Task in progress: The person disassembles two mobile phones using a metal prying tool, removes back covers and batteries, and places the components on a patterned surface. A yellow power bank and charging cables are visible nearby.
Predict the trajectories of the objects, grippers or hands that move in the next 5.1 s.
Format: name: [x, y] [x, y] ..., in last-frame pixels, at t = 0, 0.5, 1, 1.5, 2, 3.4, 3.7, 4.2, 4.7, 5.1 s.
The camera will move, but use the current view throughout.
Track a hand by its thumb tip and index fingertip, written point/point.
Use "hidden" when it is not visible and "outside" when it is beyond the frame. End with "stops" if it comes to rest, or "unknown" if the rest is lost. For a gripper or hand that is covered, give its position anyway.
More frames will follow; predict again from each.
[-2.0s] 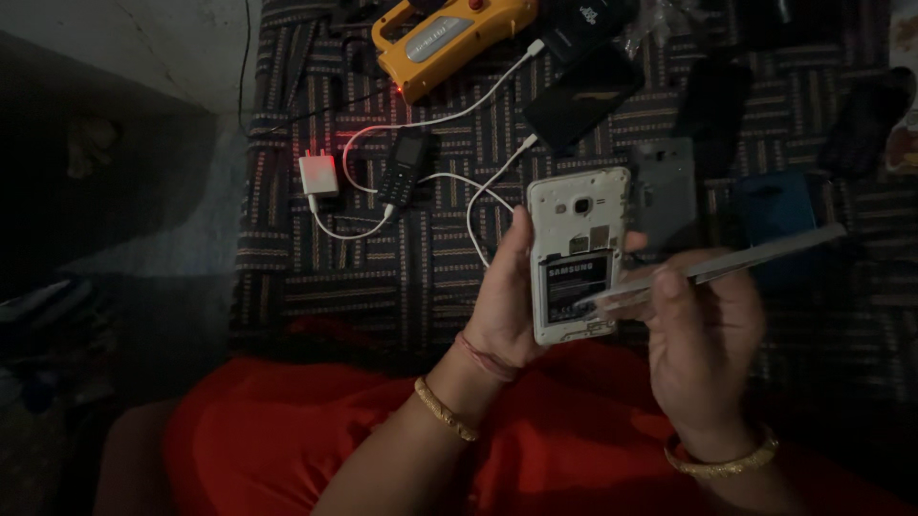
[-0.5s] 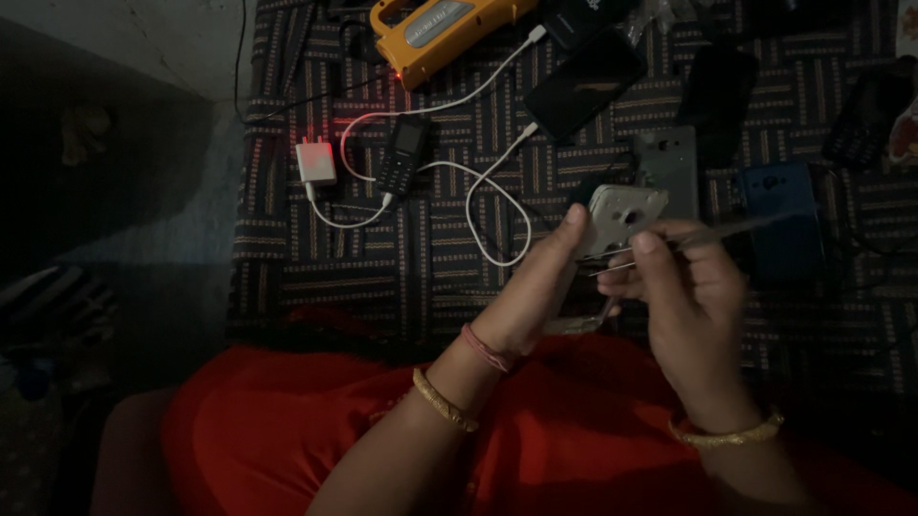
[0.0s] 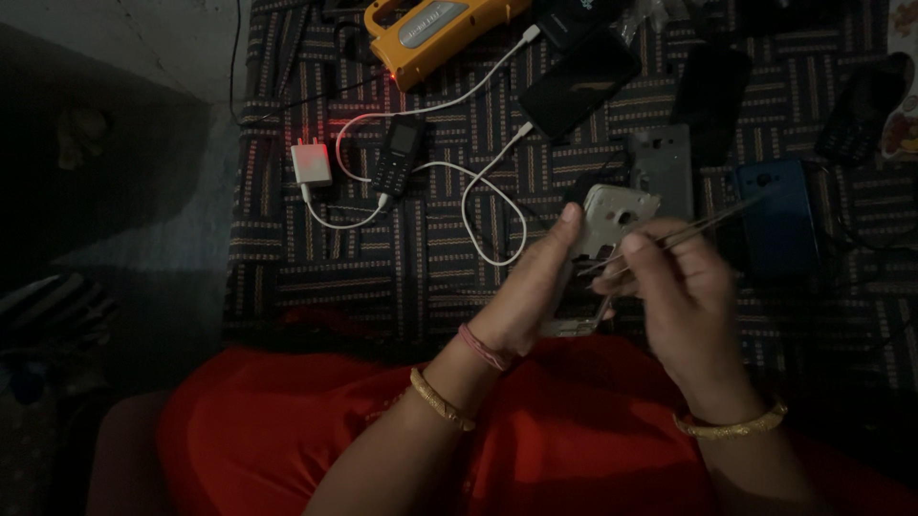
white Samsung phone: [598, 258] [575, 248] [553, 241] [550, 239] [534, 240] [529, 234] [534, 234] [530, 235] [529, 249] [522, 241]
black Samsung battery: [585, 291] [574, 270] [558, 258] [555, 256] [542, 251] [538, 250] [542, 250] [539, 251] [538, 254] [531, 248]
long metal tweezers: [674, 236] [698, 245] [663, 277] [657, 279] [620, 335] [649, 271] [643, 289] [611, 363] [597, 381] [609, 357]
left hand: [568, 209]/[621, 246] [532, 196]/[603, 204] [501, 193]/[581, 187] [501, 192]/[579, 193] [487, 194]/[570, 199] [481, 190]/[553, 188] [488, 190]/[555, 188] [488, 193]/[564, 196] [483, 211]/[560, 213] [482, 198]/[552, 203]
right hand: [633, 237]/[620, 240] [643, 242]/[631, 234] [583, 285]/[588, 266] [582, 289]/[587, 270] [550, 315]/[564, 298] [605, 282]/[592, 270] [587, 289]/[574, 277] [551, 324]/[559, 309] [542, 352]/[551, 324] [551, 330]/[556, 304]

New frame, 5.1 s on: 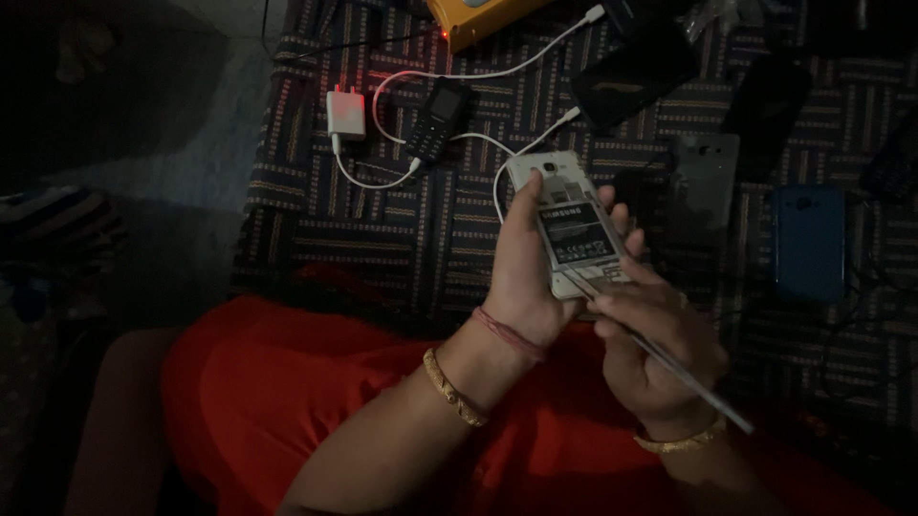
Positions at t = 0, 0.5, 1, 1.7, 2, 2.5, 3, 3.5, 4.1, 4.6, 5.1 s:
white Samsung phone: [568, 225] [577, 210] [577, 211] [580, 201] [584, 198] [602, 199] [588, 190] [604, 177] [607, 175] [610, 176] [614, 181]
black Samsung battery: [577, 234] [579, 226] [581, 226] [585, 227] [589, 229] [616, 237] [605, 218] [627, 207] [630, 206] [631, 208] [635, 214]
long metal tweezers: [657, 353] [755, 278] [717, 337] [779, 277] [781, 276] [765, 263] [789, 271] [809, 275] [824, 282] stops
left hand: [533, 175]/[608, 190] [536, 160]/[608, 157] [542, 162]/[612, 161] [578, 171]/[622, 154] [589, 174]/[627, 151] [621, 189]/[644, 154] [574, 166]/[613, 144] [578, 176]/[624, 164] [576, 172]/[635, 167] [579, 174]/[633, 166] [592, 181]/[630, 160]
right hand: [599, 318]/[605, 292] [710, 268]/[684, 261] [651, 290]/[650, 285] [775, 266]/[731, 259] [757, 261]/[720, 260] [750, 248]/[705, 251] [756, 252]/[725, 238] [766, 250]/[744, 238] [777, 256]/[752, 240] stops

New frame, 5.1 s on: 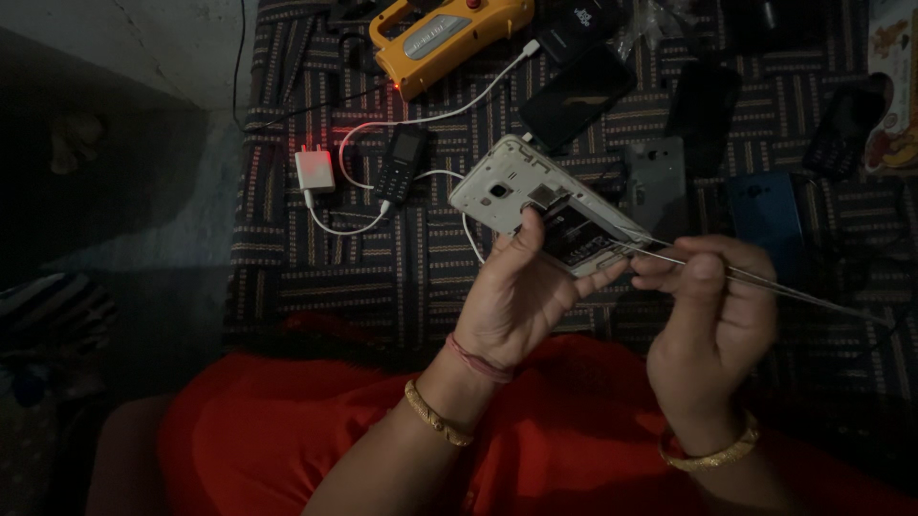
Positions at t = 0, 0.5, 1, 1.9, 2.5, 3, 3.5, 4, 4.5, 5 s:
white Samsung phone: [548, 206] [553, 209] [559, 221] [572, 235] [632, 218] [630, 221] [635, 226] [627, 221] [587, 197] [563, 196]
black Samsung battery: [572, 234] [578, 238] [585, 245] [596, 255] [624, 254] [622, 258] [623, 264] [618, 258] [591, 229] [571, 222]
long metal tweezers: [746, 277] [743, 282] [737, 291] [736, 294] [740, 229] [788, 232] [793, 251] [784, 243] [802, 228] [712, 275]
left hand: [526, 210]/[561, 185] [545, 218]/[575, 198] [560, 229]/[586, 212] [577, 237]/[602, 223] [608, 254]/[617, 210] [611, 253]/[620, 214] [611, 258]/[621, 214] [608, 256]/[619, 216] [578, 227]/[582, 186] [530, 201]/[559, 172]
right hand: [703, 255]/[681, 246] [697, 261]/[672, 248] [694, 271]/[674, 259] [695, 274]/[674, 258] [705, 221]/[684, 219] [696, 234]/[691, 226] [690, 245]/[691, 249] [685, 243]/[690, 235] [761, 224]/[725, 230] [588, 261]/[605, 253]

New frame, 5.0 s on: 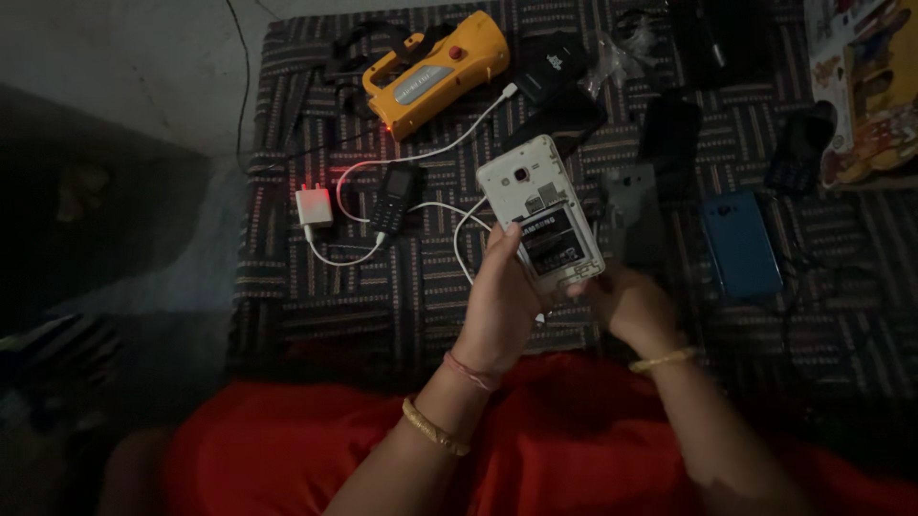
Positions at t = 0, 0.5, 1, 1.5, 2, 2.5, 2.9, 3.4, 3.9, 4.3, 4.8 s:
white Samsung phone: [542, 218] [553, 231] [558, 233] [566, 241] [569, 240] [562, 231] [561, 230] [557, 226] [552, 231] [536, 226] [505, 229]
black Samsung battery: [551, 241] [559, 254] [565, 254] [571, 261] [574, 262] [567, 265] [562, 271] [569, 268] [677, 228] [733, 225] [585, 265]
long metal tweezers: [665, 276] [606, 314] [606, 314] [606, 314] [606, 314] hidden hidden hidden hidden hidden hidden
left hand: [512, 223]/[538, 197] [535, 231]/[549, 224] [545, 235]/[554, 220] [548, 239]/[559, 228] [552, 237]/[567, 228] [543, 232]/[555, 219] [538, 230]/[556, 222] [526, 229]/[556, 223] [517, 235]/[544, 221] [527, 235]/[533, 221] [502, 236]/[506, 231]
right hand: [574, 278]/[590, 271] [604, 244]/[610, 203] [578, 266]/[591, 218] [590, 259]/[589, 235] [599, 256]/[594, 239] [583, 272]/[589, 250] [570, 277]/[577, 251] [561, 283]/[559, 265] [687, 222]/[675, 222] [717, 239]/[732, 215] [595, 273]/[586, 265]

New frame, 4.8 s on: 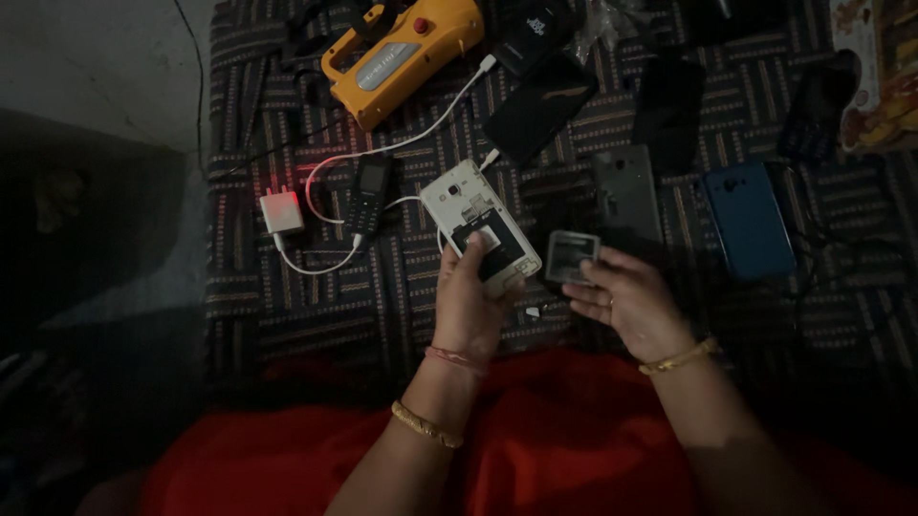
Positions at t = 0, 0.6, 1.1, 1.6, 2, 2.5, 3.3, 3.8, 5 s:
white Samsung phone: [480, 226] [481, 223] [517, 227] [525, 225] [489, 200] [477, 197] [484, 197] [507, 206] [624, 191]
black Samsung battery: [572, 258] [554, 269] stops
grey phone back cover: [628, 199] [628, 199] [628, 199] [628, 199] [629, 200] [621, 201] [710, 162] stops
left hand: [478, 236]/[483, 227] [459, 233]/[480, 218] [481, 228]/[523, 222] [504, 230]/[529, 234] [466, 214]/[493, 205] [454, 211]/[474, 199] [465, 211]/[487, 205] [487, 219]/[509, 220] [501, 231]/[526, 222]
right hand: [584, 265]/[575, 255] [569, 272]/[568, 247] [561, 252]/[552, 230] [603, 234]/[595, 224] [641, 239]/[672, 215] [649, 230]/[652, 223] [717, 203]/[737, 188] [613, 208]/[606, 196] [650, 226]/[653, 214]

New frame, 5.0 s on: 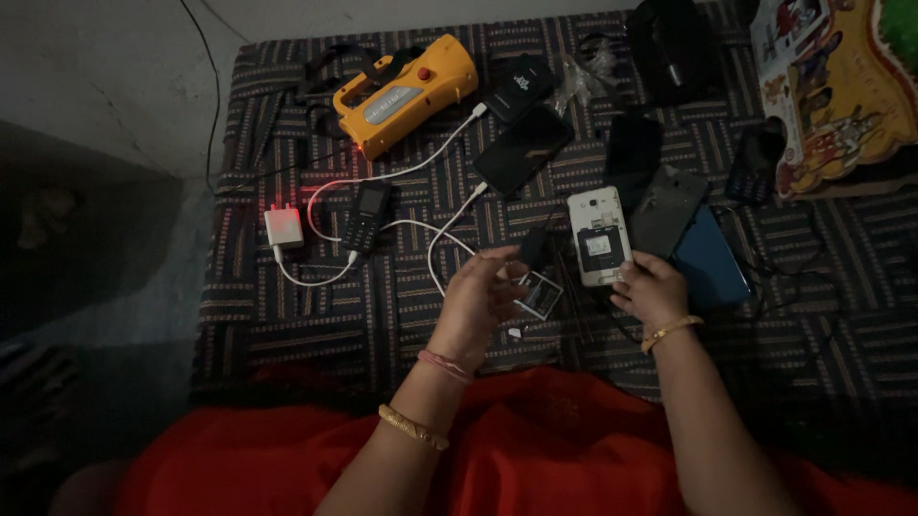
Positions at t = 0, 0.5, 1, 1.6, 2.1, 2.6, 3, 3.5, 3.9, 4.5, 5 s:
black Samsung battery: [538, 295] [538, 295] [534, 287] [536, 300] [645, 243] [662, 252] [647, 259] stops
left hand: [497, 256]/[518, 251] [496, 258]/[517, 253] [501, 253]/[512, 256] [497, 259]/[503, 261] [490, 260]/[500, 260] [485, 260]/[500, 258] [481, 259]/[500, 258] [482, 261]/[498, 261] [488, 262]/[499, 264] [503, 262]/[513, 264] [517, 342]/[520, 321]
right hand: [623, 266]/[626, 257] [607, 267]/[620, 254] [546, 307]/[543, 271] [548, 314]/[543, 284] [651, 252]/[654, 245] [669, 257]/[682, 250] [655, 266]/[664, 256] [645, 265]/[666, 255] [574, 292]/[594, 268] [537, 352]/[529, 323] [547, 360]/[534, 332]

